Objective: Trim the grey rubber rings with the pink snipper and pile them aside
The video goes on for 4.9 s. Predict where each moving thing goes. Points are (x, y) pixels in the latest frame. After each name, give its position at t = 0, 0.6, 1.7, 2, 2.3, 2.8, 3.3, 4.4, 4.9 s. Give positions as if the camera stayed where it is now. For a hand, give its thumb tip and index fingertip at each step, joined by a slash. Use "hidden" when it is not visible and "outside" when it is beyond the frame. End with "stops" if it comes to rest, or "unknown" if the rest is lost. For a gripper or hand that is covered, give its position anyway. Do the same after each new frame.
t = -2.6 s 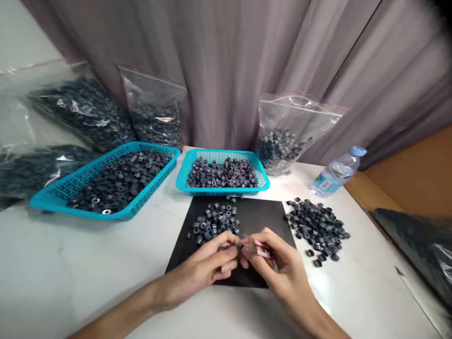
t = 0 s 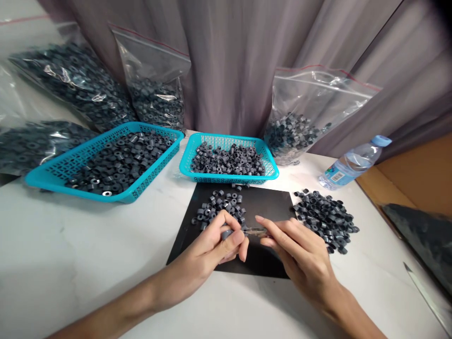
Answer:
pink thread snipper: (258, 232) (260, 235) (261, 238) (260, 239) (261, 240) (275, 227) (270, 209) (281, 219) (281, 219)
handful of grey rubber rings: (229, 234) (232, 238) (232, 239) (231, 240) (231, 242) (233, 240) (231, 235) (201, 206) (202, 210)
left hand: (242, 229)/(237, 242) (244, 232)/(242, 242) (247, 235)/(242, 246) (246, 237)/(242, 247) (246, 240)/(243, 249) (248, 235)/(243, 247) (245, 231)/(240, 243) (212, 195)/(193, 217) (212, 196)/(224, 202)
right hand: (270, 239)/(258, 218) (271, 241)/(257, 220) (274, 244)/(261, 224) (272, 245)/(260, 224) (271, 246)/(259, 225) (283, 236)/(277, 218) (274, 217)/(268, 205) (242, 238)/(236, 240) (249, 236)/(245, 236)

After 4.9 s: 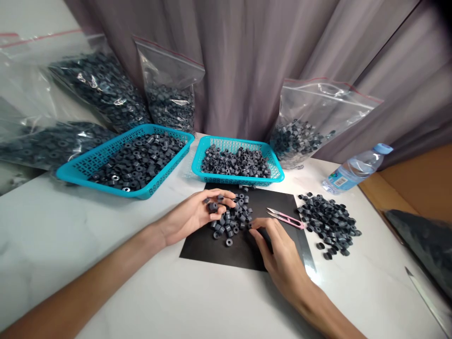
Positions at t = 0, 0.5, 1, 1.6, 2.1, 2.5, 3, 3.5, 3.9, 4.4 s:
handful of grey rubber rings: hidden hidden (214, 225) (221, 215) (236, 235) (236, 237) (241, 237) (243, 233) stops
single grey rubber ring: (229, 242) (229, 242) (229, 242) (229, 242) (243, 232) (245, 234) (258, 230) (261, 225) (261, 226) (263, 228)
left hand: (223, 194)/(234, 199) (226, 236)/(219, 237) (228, 234)/(221, 237) (230, 206)/(223, 213) (247, 220)/(249, 234) (244, 221)/(247, 233) (248, 224)/(253, 231) (249, 227)/(258, 232) (248, 227)/(261, 235) (253, 232)/(264, 231)
right hand: (257, 232)/(253, 232) (253, 237)/(249, 230) (254, 239)/(249, 231) (238, 245)/(232, 244) (257, 238)/(246, 231) (258, 242)/(247, 228) (265, 238)/(261, 228) (269, 232)/(260, 222) (270, 231)/(260, 222) (273, 234)/(261, 228)

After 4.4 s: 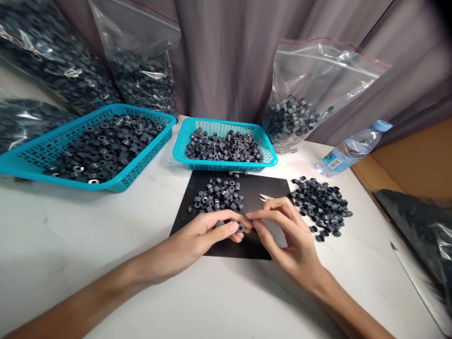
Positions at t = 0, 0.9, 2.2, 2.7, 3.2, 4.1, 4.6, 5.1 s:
pink thread snipper: (266, 198) (266, 198) (266, 198) (266, 198) (276, 201) (259, 224) (255, 220) (255, 218)
handful of grey rubber rings: (230, 226) (231, 225) (229, 220) stops
left hand: (241, 224)/(254, 221) (242, 227)/(255, 217) (243, 223)/(252, 217) (245, 222)/(247, 218) (243, 218)/(248, 218) (237, 212)/(246, 219) (239, 222)/(250, 214) (237, 218)/(249, 208)
right hand: (263, 224)/(250, 219) (253, 226)/(252, 220) (262, 224)/(254, 221) (257, 222)/(254, 223) (269, 206)/(268, 196) (264, 234)/(252, 210) (264, 228)/(252, 210) (262, 226)/(253, 206)

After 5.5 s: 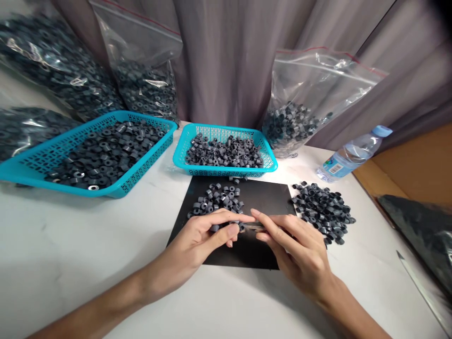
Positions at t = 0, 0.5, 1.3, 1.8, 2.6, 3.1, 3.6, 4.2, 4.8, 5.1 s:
left hand: (239, 227)/(255, 217) (240, 227)/(253, 218) (239, 230)/(253, 220) (242, 234)/(257, 224) (240, 226)/(250, 221) (240, 228)/(248, 225) (242, 231)/(251, 227) (242, 234)/(254, 227) (246, 235)/(255, 232) (244, 232)/(254, 224)

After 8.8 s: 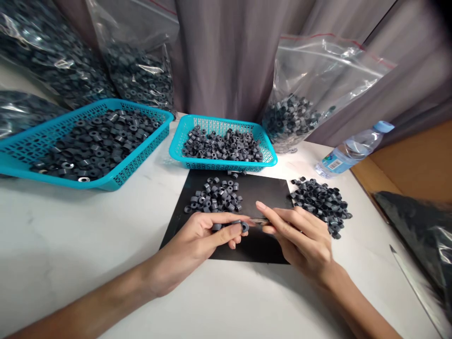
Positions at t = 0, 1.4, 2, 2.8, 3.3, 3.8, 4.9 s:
pink thread snipper: (261, 222) (276, 205) stops
left hand: (244, 227)/(254, 222) (244, 226)/(254, 216) (237, 219)/(247, 214) (238, 216)/(236, 226) (239, 217)/(243, 223) (237, 215)/(247, 221) (227, 210)/(241, 221)
right hand: (270, 225)/(261, 207) (245, 230)/(240, 226) (262, 226)/(263, 216) (253, 230)/(252, 223) (246, 232)/(238, 222) (255, 230)/(253, 219) (259, 224)/(259, 223)

